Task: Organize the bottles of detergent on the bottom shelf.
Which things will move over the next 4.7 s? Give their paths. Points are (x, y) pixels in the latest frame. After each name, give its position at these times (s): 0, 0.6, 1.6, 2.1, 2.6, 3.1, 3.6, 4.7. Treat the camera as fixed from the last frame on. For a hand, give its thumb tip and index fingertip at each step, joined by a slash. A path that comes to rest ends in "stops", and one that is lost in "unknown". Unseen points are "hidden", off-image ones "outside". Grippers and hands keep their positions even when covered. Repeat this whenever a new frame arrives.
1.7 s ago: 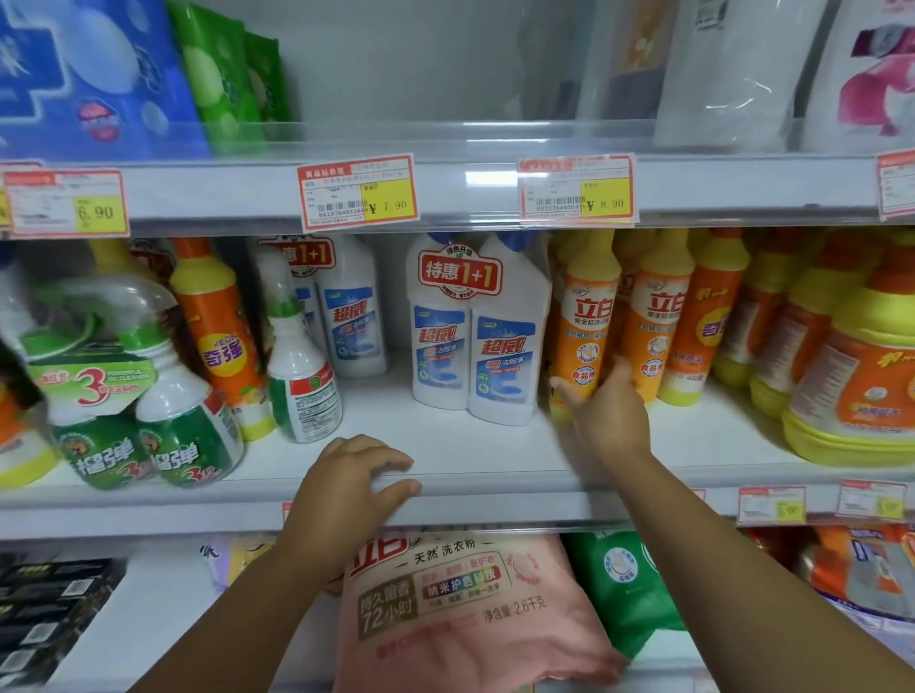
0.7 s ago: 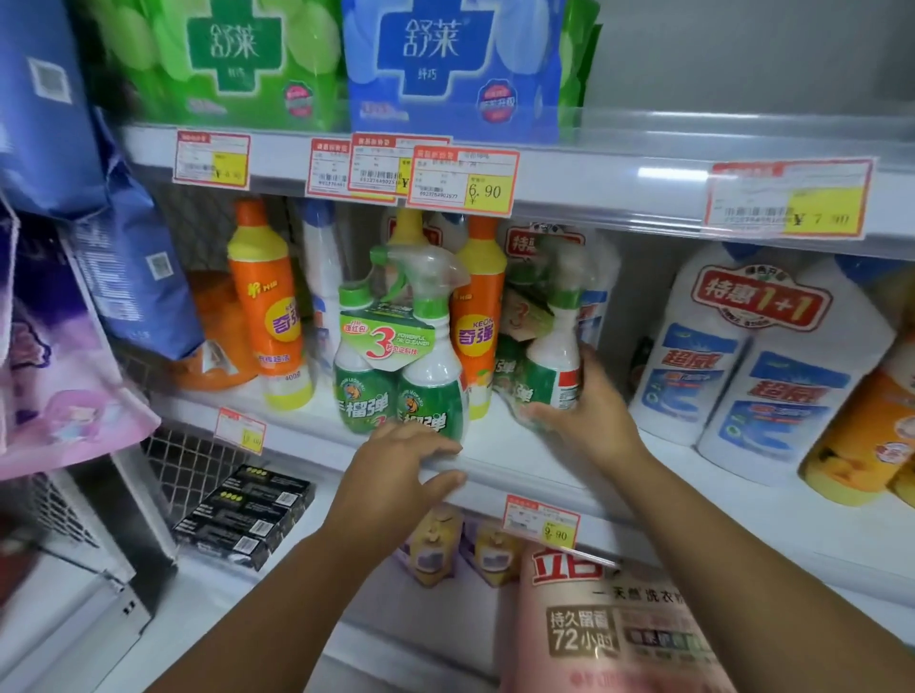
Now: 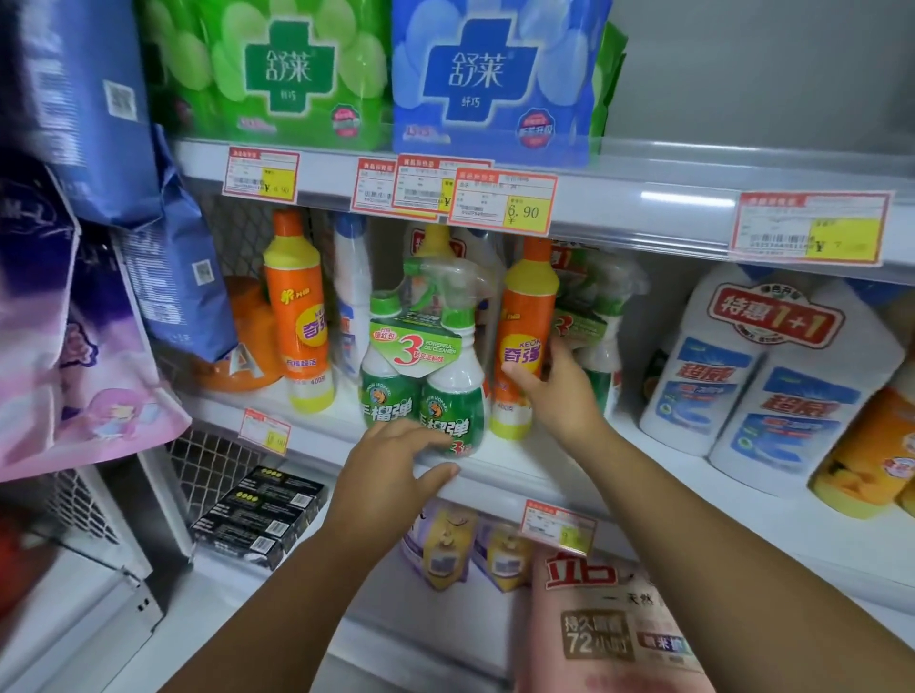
orange and yellow bottle with orange cap: (522, 339) outside outside outside outside outside outside outside
green spray bottle twin pack: (422, 364) (422, 364) (422, 364) (422, 364) (422, 364) (422, 364) (422, 364) (553, 365)
left hand: (454, 461)/(453, 433) (658, 515)/(652, 487) (755, 549)/(749, 521) (753, 550)/(748, 524) (733, 546)/(731, 520) (709, 546)/(707, 519) (670, 506)/(666, 478) (407, 462)/(390, 412)
right hand: (503, 362)/(525, 328) outside outside outside outside outside (868, 486)/(899, 453) (534, 424)/(579, 383)

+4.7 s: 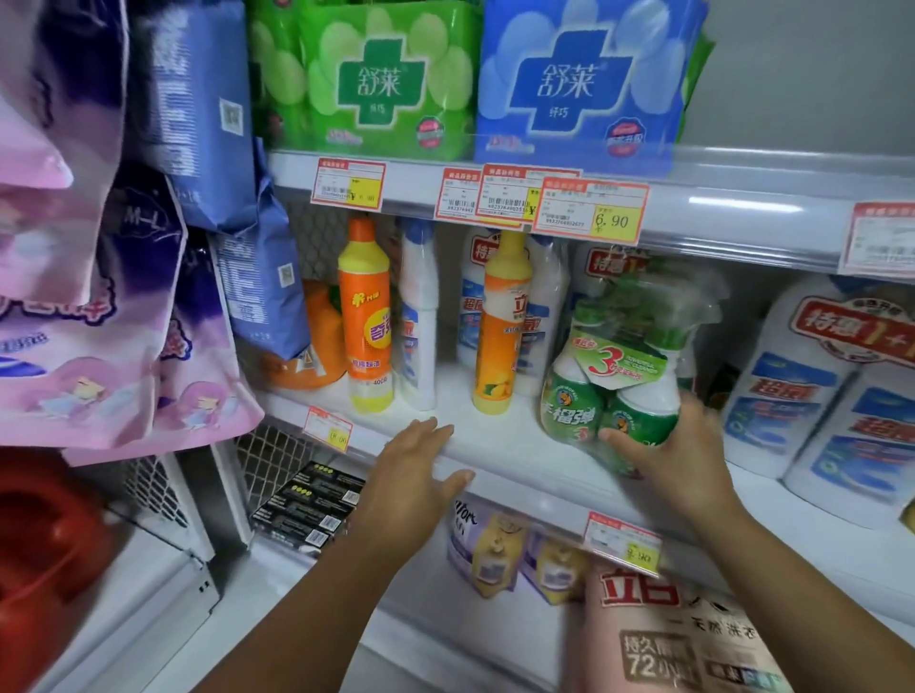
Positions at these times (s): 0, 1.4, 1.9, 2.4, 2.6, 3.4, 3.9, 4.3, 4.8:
orange dish soap bottle with yellow cap: (500, 326) (758, 442) outside outside outside outside outside outside outside
left hand: (469, 466)/(451, 415) (667, 507)/(646, 447) (826, 566)/(798, 502) (850, 574)/(811, 505) (850, 574)/(811, 505) (829, 566)/(797, 498) (820, 566)/(786, 499) (821, 573)/(797, 509) (822, 572)/(797, 505)
right hand: (597, 434)/(644, 394) (764, 511)/(778, 436) outside outside outside outside outside outside outside

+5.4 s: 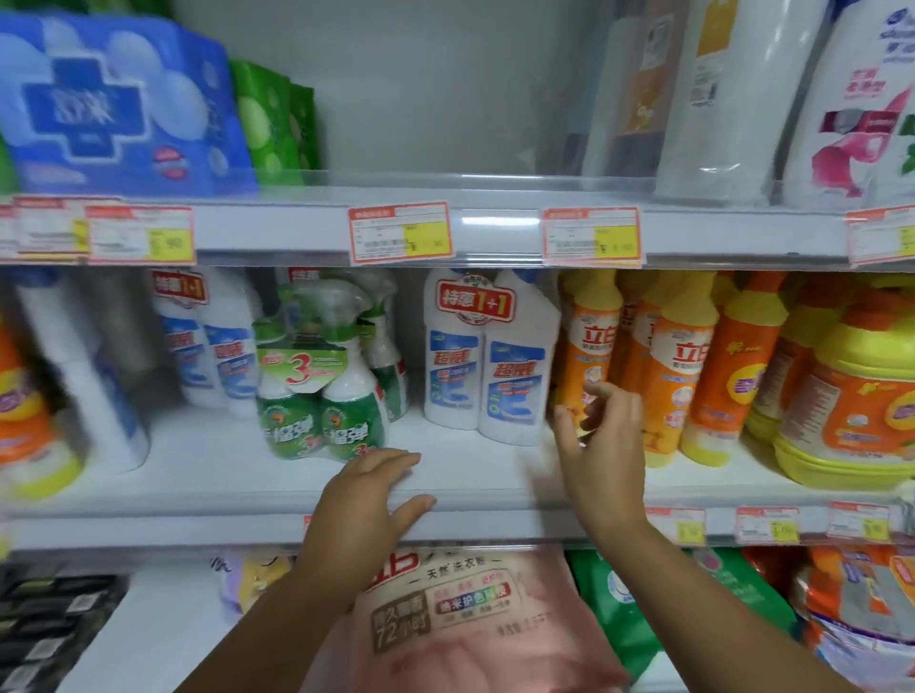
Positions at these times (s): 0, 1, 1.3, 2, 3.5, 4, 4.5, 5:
orange and yellow bottle with orange cap: (21, 414) outside outside (438, 376) (758, 381) (752, 382) (750, 396) (750, 396)
left hand: (431, 494)/(420, 448) (20, 575)/(1, 529) outside (344, 503)/(336, 456) (540, 506)/(530, 470) (539, 509)/(529, 471) (509, 497)/(499, 459) (431, 488)/(427, 449)
right hand: (562, 408)/(584, 387) outside outside/(12, 391) (404, 441)/(434, 381) (710, 441)/(748, 408) (705, 443)/(748, 413) (601, 464)/(615, 429) (508, 413)/(535, 389)

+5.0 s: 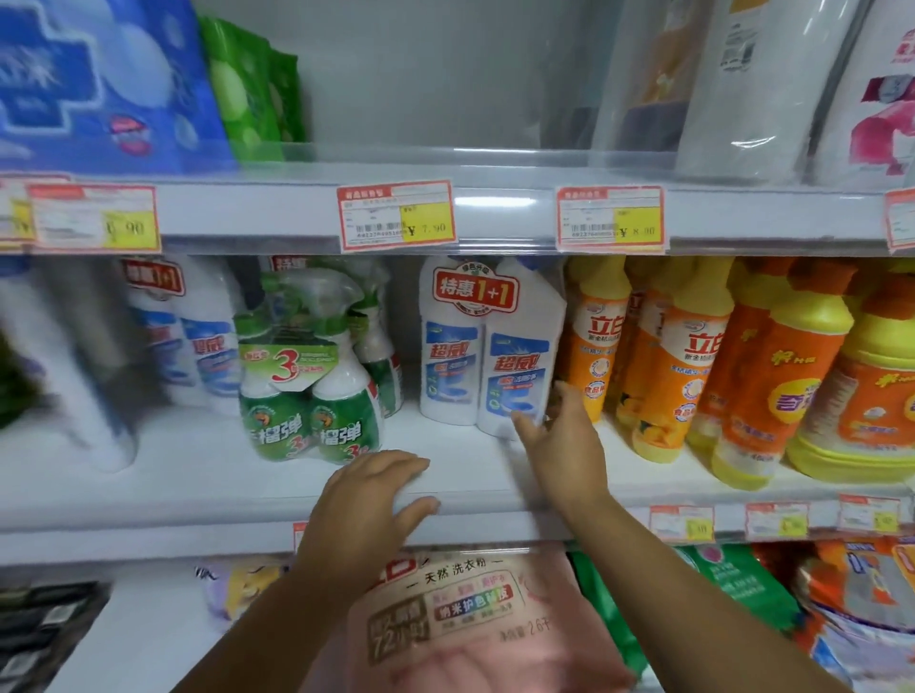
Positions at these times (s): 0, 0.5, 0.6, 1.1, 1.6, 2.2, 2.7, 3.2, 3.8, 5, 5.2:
green spray bottle twin pack: (376, 354) (376, 354) (376, 354) (376, 354) (376, 354) (376, 354) (376, 354) (376, 354) (376, 354) (343, 347) (343, 362)
green spray bottle twin pack: (305, 379) (305, 379) (305, 379) (305, 379) (305, 379) (305, 379) (330, 375) (417, 381) (479, 362) (451, 355) (451, 355)
white toilet cleaner twin pack: (486, 346) (476, 352) (477, 353) (484, 376) (356, 385) (187, 390) (183, 380) (177, 374) stops
left hand: (435, 491)/(429, 449) (407, 485)/(396, 445) (403, 478)/(391, 440) (380, 476)/(359, 428) (334, 456)/(304, 418) (251, 469)/(134, 400) (292, 456)/(158, 388) (274, 452)/(177, 402) (429, 445)/(408, 396) (282, 500)/(286, 470) (288, 498)/(292, 467)
right hand: (515, 410)/(542, 383) (492, 418)/(521, 386) (491, 423)/(515, 385) (523, 459)/(522, 412) (412, 478)/(412, 425) (298, 474)/(296, 446) (317, 451)/(356, 373) (442, 444)/(462, 378) (491, 415)/(513, 362) (345, 391)/(392, 336) (350, 409)/(388, 363)

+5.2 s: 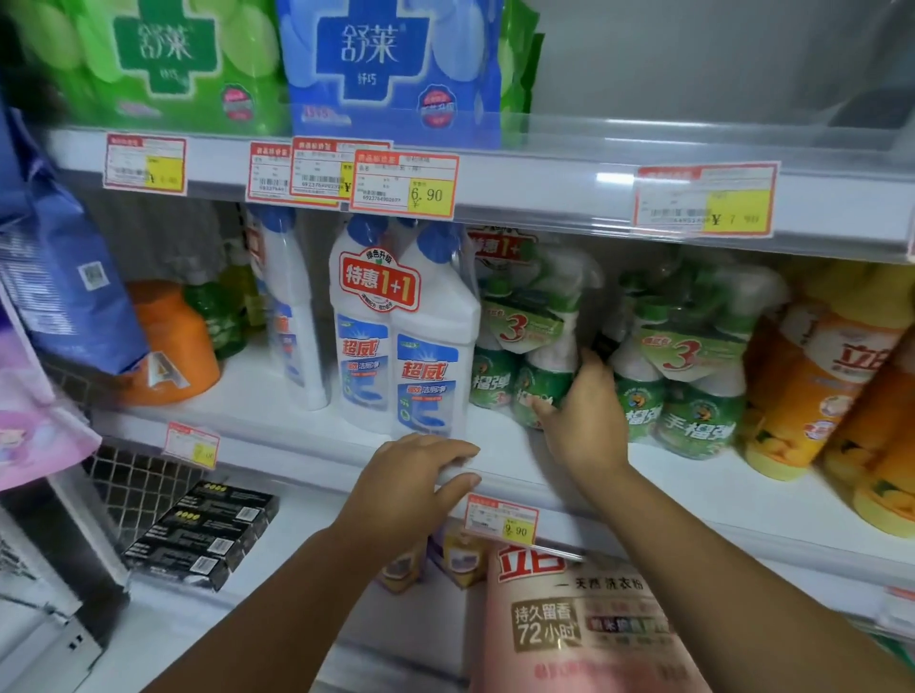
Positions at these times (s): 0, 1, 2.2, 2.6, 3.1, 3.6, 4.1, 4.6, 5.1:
green spray bottle twin pack: (526, 347) (719, 418) (711, 419) stops
white toilet cleaner twin pack: (403, 329) (403, 329) (403, 329) (442, 343) (506, 330) (510, 322) (514, 318) (502, 313) (502, 313)
left hand: (476, 470)/(476, 440) (646, 467)/(633, 415) (363, 439)/(346, 391) (371, 433)/(355, 390) (381, 442)/(361, 395) (382, 448)/(359, 398) (381, 448)/(359, 399) (378, 444)/(355, 394) (351, 449)/(327, 393)
right hand: (530, 395)/(573, 356) (741, 487)/(777, 408) (444, 431)/(479, 370) (455, 413)/(478, 383) (513, 384)/(547, 355) (513, 384)/(563, 336) (521, 376)/(564, 337) (466, 371)/(499, 327) (379, 330)/(427, 290)

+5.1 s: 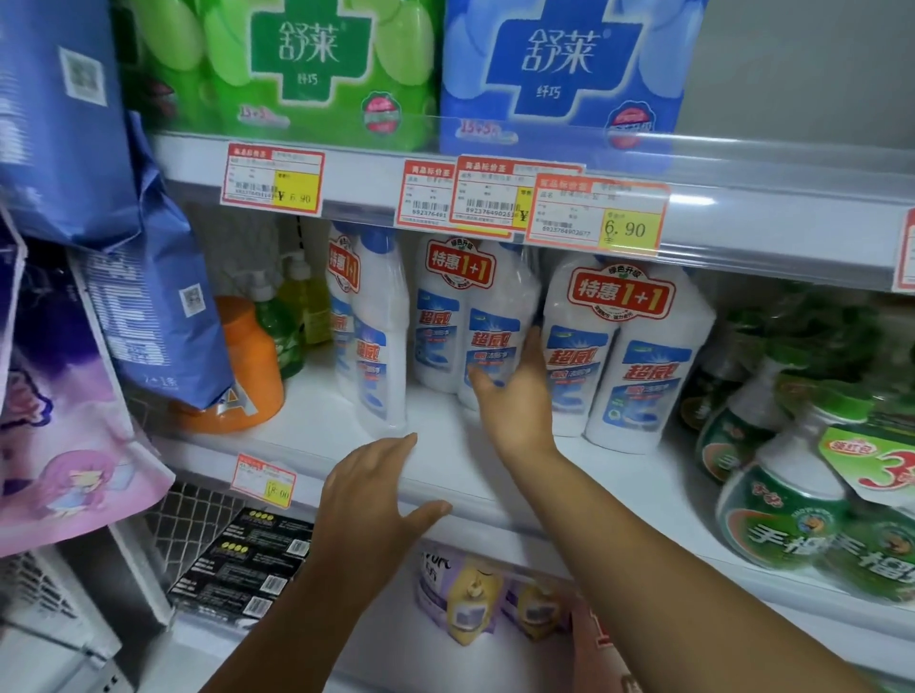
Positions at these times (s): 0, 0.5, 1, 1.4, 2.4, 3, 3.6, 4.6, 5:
white toilet cleaner twin pack: (475, 317) (462, 323) (612, 383) (650, 383) (627, 376) (616, 372) (624, 372) hidden hidden
white toilet cleaner twin pack: (367, 326) (367, 326) (367, 326) (367, 326) (367, 326) (367, 326) (367, 326) (543, 392) (638, 407)
left hand: (445, 496)/(414, 430) (439, 495)/(406, 429) (458, 507)/(426, 438) (465, 508)/(430, 438) (464, 506)/(429, 436) (464, 504)/(429, 433) (419, 508)/(380, 440) (453, 528)/(414, 448) (568, 527)/(499, 415)
right hand: (471, 361)/(521, 319) (486, 354)/(517, 343) (631, 431)/(651, 398) (631, 442)/(680, 398) (631, 428)/(671, 386) (624, 424)/(661, 384) (482, 453)/(487, 422) (574, 487)/(568, 445) (683, 491)/(695, 434)

